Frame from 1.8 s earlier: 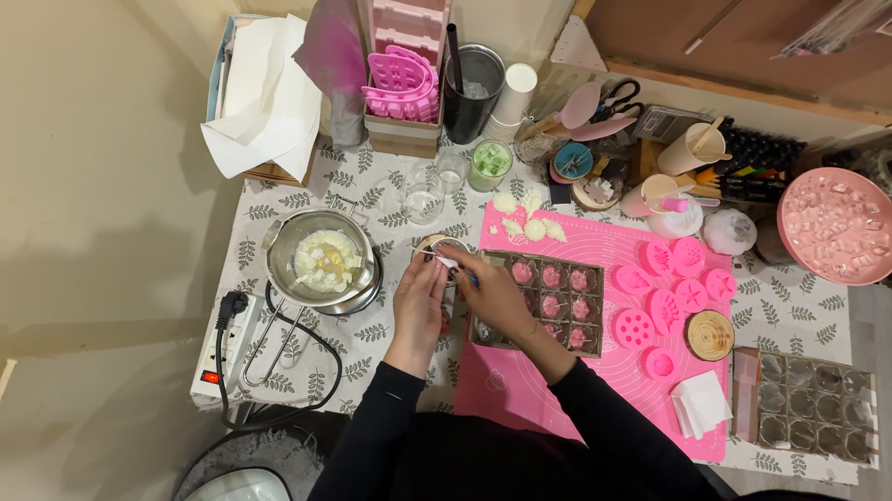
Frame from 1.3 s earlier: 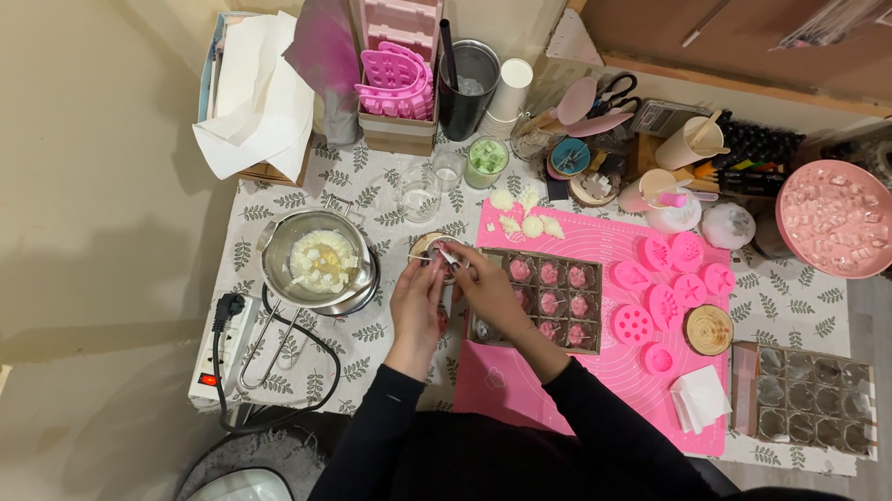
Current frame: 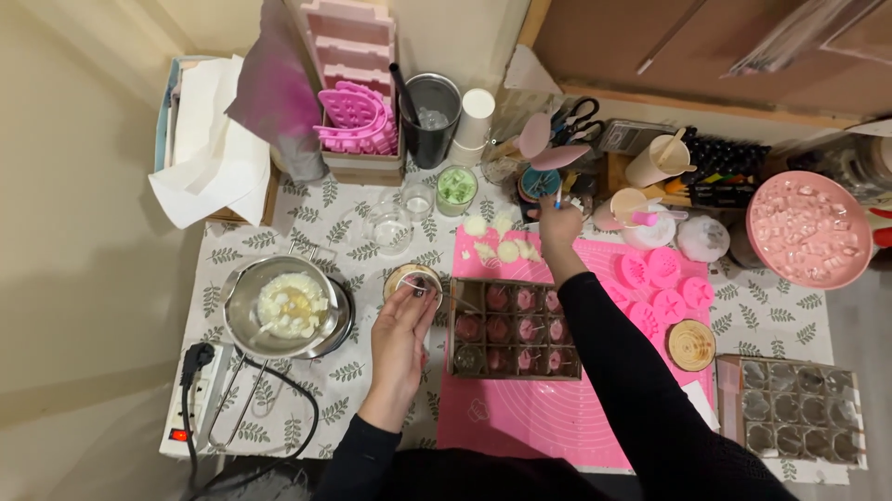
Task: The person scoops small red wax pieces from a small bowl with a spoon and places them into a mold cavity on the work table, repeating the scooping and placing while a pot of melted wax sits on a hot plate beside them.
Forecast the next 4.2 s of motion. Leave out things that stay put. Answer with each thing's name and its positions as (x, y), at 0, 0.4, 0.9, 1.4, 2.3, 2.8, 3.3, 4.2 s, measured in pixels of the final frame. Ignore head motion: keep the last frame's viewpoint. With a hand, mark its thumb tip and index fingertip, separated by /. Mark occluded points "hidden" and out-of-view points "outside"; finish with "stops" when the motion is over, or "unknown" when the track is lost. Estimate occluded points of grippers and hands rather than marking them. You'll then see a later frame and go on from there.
blue craft knife: (559, 200) (554, 189) (556, 183) (566, 190) (582, 206) (554, 322) (448, 367) (506, 364)
small blue cup: (539, 182) (539, 182) (539, 182) (539, 182) (550, 175) (500, 338) (407, 380) (458, 350)
small spoon-like stem with round metal end: (415, 287) (442, 251) (439, 254) (423, 270) (406, 282) (391, 322) hidden hidden
left hand: (417, 298)/(417, 283) (439, 264)/(441, 248) (434, 266)/(436, 254) (422, 280)/(423, 266) (406, 297)/(404, 281) (390, 336)/(388, 320) (397, 393)/(398, 382) (434, 387)/(406, 329)
right hand: (544, 196)/(546, 204) (543, 192)/(540, 206) (544, 189)/(556, 184) (552, 194)/(561, 197) (565, 185)/(565, 194) (535, 328)/(537, 331) (432, 386)/(434, 391) (481, 370)/(483, 367)

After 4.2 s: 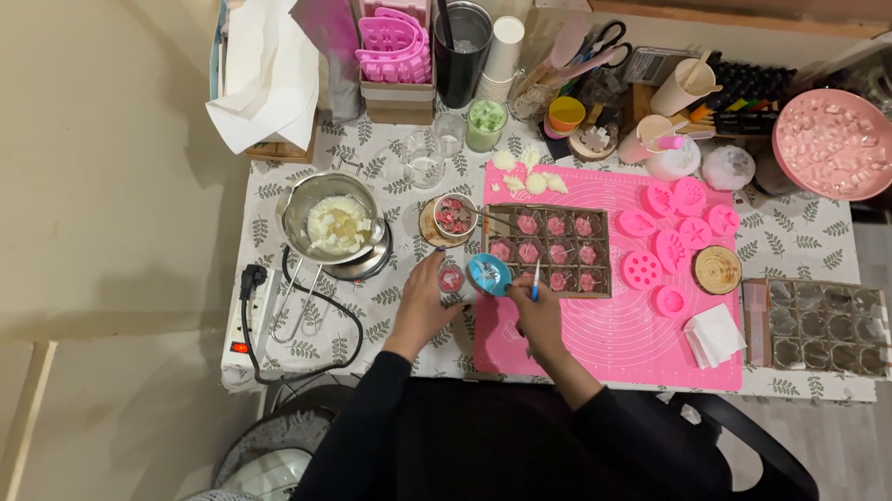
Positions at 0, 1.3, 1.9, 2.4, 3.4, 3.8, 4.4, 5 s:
blue craft knife: (535, 284) (540, 251) (594, 237) (520, 218) (453, 226) (458, 219) stops
small blue cup: (488, 274) (452, 275) stops
left hand: (467, 304)/(440, 249) (460, 276)/(457, 251) (466, 250)/(443, 219) (474, 243)/(476, 244) (445, 246)/(453, 245) (442, 249)/(450, 259) (442, 250)/(450, 259) (445, 249)/(457, 252)
right hand: (511, 290)/(512, 289) (526, 261)/(532, 261) (599, 249)/(600, 236) (517, 224)/(524, 209) (467, 226)/(459, 221) (467, 221)/(465, 221) (466, 220)/(468, 225) (469, 214)/(471, 217)

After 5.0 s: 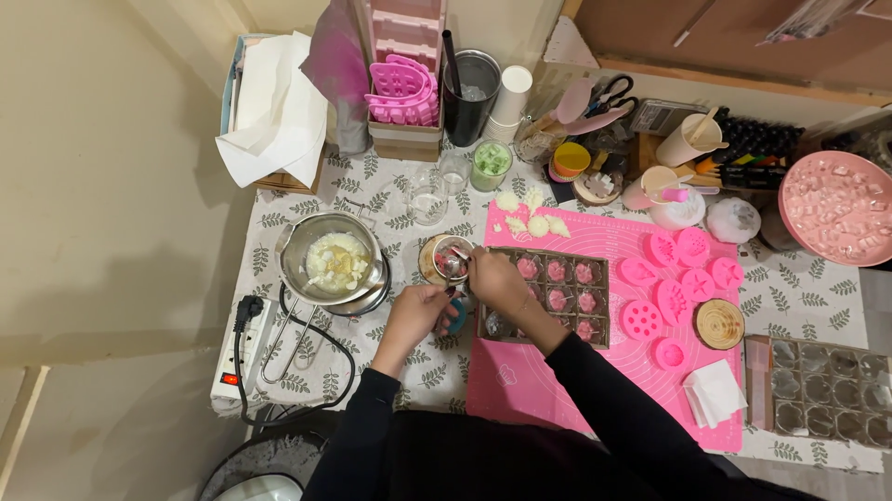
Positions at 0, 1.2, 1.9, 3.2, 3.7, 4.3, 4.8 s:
blue craft knife: (464, 257) (473, 277) (475, 281) (467, 270) (472, 266) (483, 271) (482, 277)
small spoon-like stem with round metal end: (454, 267) (453, 270) (449, 269) (453, 273) (437, 288) (441, 279) (441, 275)
left hand: (446, 295)/(458, 298) (443, 289)/(441, 298) (439, 287)/(437, 298) (441, 287)/(447, 288) (432, 294)/(440, 294) (435, 295)/(447, 304) (430, 298)/(440, 305)
right hand: (472, 258)/(474, 260) (471, 271)/(469, 282) (474, 273)/(473, 282) (478, 276)/(477, 269) (481, 267)/(482, 267) (495, 271)/(495, 271) (486, 279)/(482, 285)

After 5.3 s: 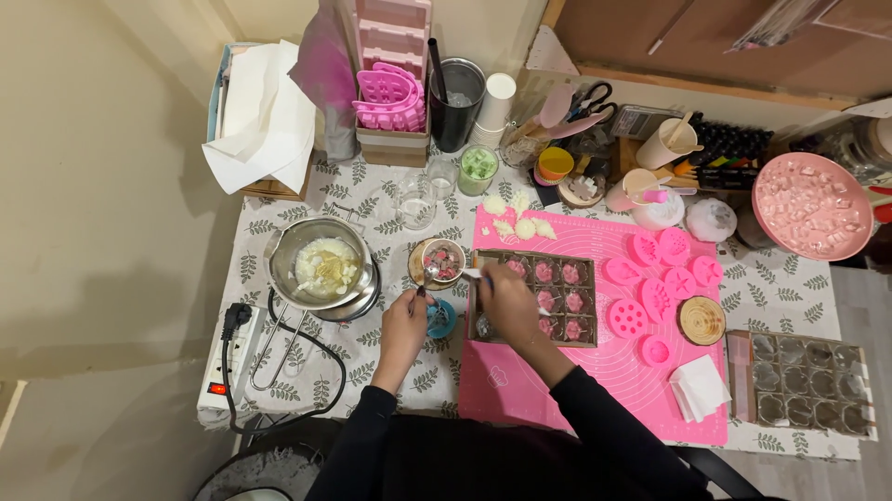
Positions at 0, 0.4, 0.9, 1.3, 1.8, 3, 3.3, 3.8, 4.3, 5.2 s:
blue craft knife: (481, 276) (582, 268) (583, 282) stops
small spoon-like stem with round metal end: (429, 273) (438, 266) (445, 257) (496, 281) hidden hidden hidden hidden hidden hidden
metal tweezers: hidden hidden hidden hidden (535, 257) (452, 273) (446, 272) hidden hidden hidden
small glass with pink wax flower: (514, 267) (514, 267) (514, 267) (514, 267) (514, 267) (439, 279) (440, 278) (438, 279) (439, 292) (441, 279)
left hand: (419, 296)/(429, 302) (427, 290)/(438, 297) (443, 290)/(454, 288) (491, 305)/(494, 298) (478, 299)/(476, 275) (416, 266)/(441, 257) (413, 270)/(437, 263) (409, 263)/(429, 261) (434, 267)/(452, 280) (432, 248)/(447, 266)
right hand: (485, 277)/(487, 273) (579, 279)/(583, 268) (529, 287)/(526, 281) (500, 292)/(493, 290) (532, 271)/(538, 258) (478, 283)/(478, 273) (464, 295)/(462, 283) (441, 288)/(444, 276) (462, 298)/(447, 285) (460, 285)/(459, 272)

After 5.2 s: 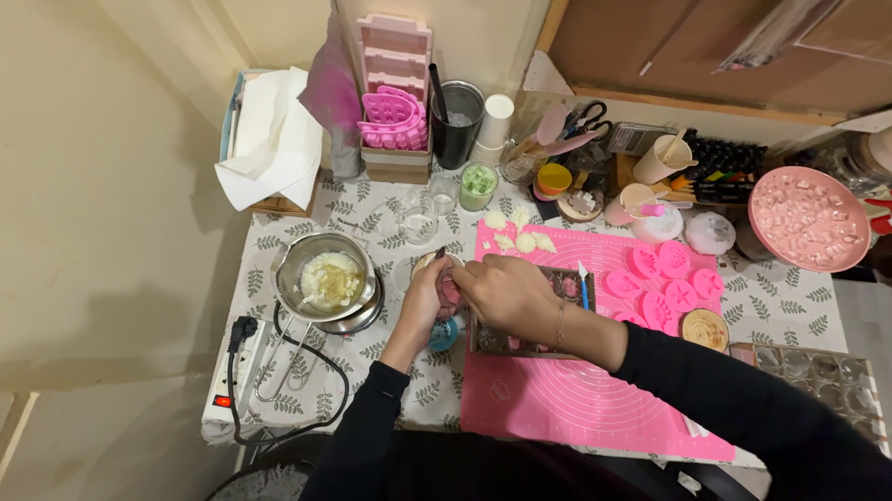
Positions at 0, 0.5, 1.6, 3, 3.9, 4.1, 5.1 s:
small glass with pink wax flower: (447, 291) (446, 286) (448, 279) (448, 279) (458, 277) (458, 275) (450, 280)
left hand: (439, 259)/(454, 276) (427, 258)/(442, 275) (419, 259)/(445, 257) (435, 268)/(445, 265) (429, 261)/(457, 253) (431, 258)/(464, 254) (432, 260)/(456, 270)
right hand: (467, 293)/(466, 281) (466, 290)/(470, 296) (477, 273)/(481, 274) (469, 280)/(469, 284) (477, 274)/(486, 280) (481, 279)/(490, 280) (462, 277)/(460, 278)

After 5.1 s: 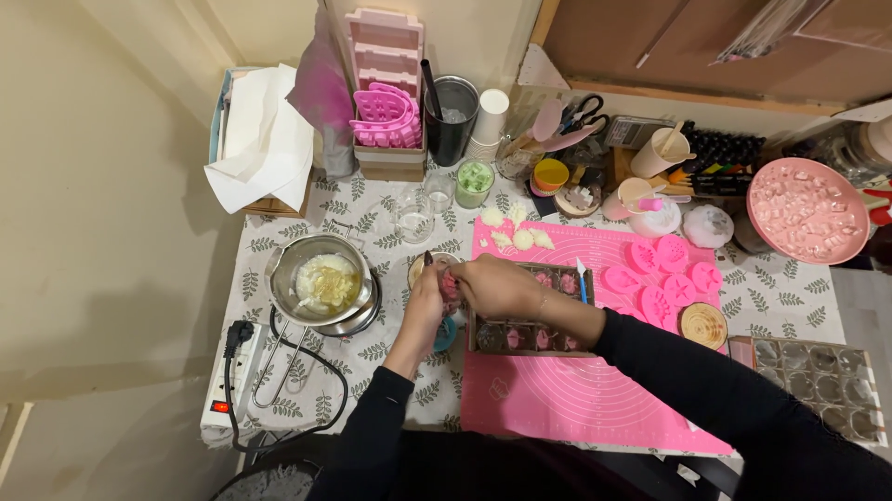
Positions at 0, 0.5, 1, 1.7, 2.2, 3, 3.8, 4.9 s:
small glass with pink wax flower: (449, 284) (456, 279) (457, 278) (450, 276) (448, 283) (455, 283) (466, 284) (418, 327)
left hand: (430, 266)/(455, 274) (440, 258)/(462, 272) (439, 261)/(459, 271) (426, 261)/(447, 265) (434, 263)/(445, 278) (441, 255)/(452, 278) (453, 260)/(470, 288) (397, 310)/(428, 317)
right hand: (461, 283)/(460, 284) (473, 277)/(469, 288) (476, 279)/(482, 291) (471, 275)/(472, 281) (462, 285)/(462, 289) (470, 284)/(475, 290) (485, 285)/(480, 296) (455, 279)/(462, 276)

